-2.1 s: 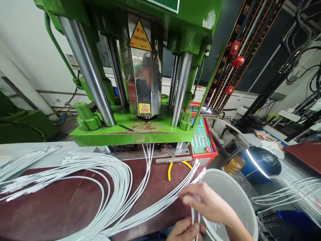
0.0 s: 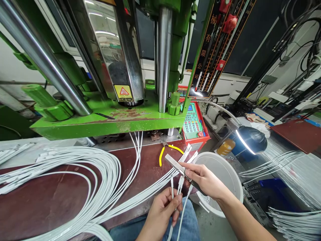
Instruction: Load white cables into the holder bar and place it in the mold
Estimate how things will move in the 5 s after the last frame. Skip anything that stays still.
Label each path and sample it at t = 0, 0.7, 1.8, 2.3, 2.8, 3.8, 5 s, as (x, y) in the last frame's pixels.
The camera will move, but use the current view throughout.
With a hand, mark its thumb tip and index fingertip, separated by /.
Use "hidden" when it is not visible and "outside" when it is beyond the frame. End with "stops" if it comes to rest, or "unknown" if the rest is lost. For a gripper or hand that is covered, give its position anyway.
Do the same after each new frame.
metal holder bar: (180, 169) (178, 168) (180, 174) (181, 172) (179, 173) (162, 149) hidden
bunch of four white cables: (177, 204) (176, 203) (178, 209) (180, 208) (179, 208) (169, 172) (161, 164)
bunch of white cables with molded plugs: (137, 163) (137, 163) (137, 163) (137, 163) (137, 163) (136, 156) (139, 153)
left hand: (182, 193)/(180, 202) (180, 191)/(182, 202) (179, 190)/(179, 203) (173, 187)/(176, 196) (173, 188)/(177, 196) (134, 149)/(131, 147) (138, 131)/(142, 135)
right hand: (185, 170)/(178, 164) (183, 170)/(176, 164) (186, 176)/(177, 168) (187, 175)/(178, 167) (186, 176)/(177, 168) (171, 147)/(165, 145) (145, 140)/(144, 141)

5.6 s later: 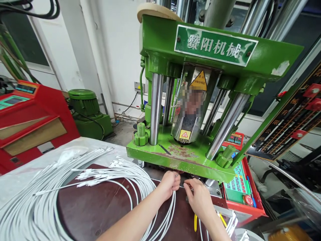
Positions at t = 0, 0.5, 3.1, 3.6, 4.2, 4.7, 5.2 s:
metal holder bar: hidden hidden hidden hidden (180, 174) outside outside
bunch of white cables with molded plugs: (174, 193) hidden (176, 185) (175, 184) (190, 230) outside outside

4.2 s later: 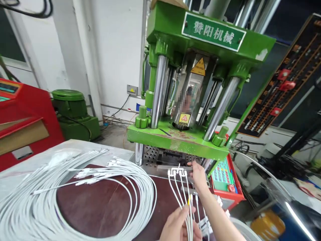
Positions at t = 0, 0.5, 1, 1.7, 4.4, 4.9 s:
metal holder bar: (175, 168) (193, 212) (190, 217) (188, 223) (187, 183) (192, 185)
bunch of white cables with molded plugs: (185, 204) outside outside outside hidden hidden
left hand: (184, 195)/(189, 201) (173, 194)/(176, 206) (180, 198)/(183, 212) (187, 206)/(187, 220) unknown
right hand: (192, 157)/(188, 163) (215, 208)/(208, 199) (212, 232)/(203, 212) outside/(195, 225) (192, 184)/(193, 183) (202, 184)/(202, 185)

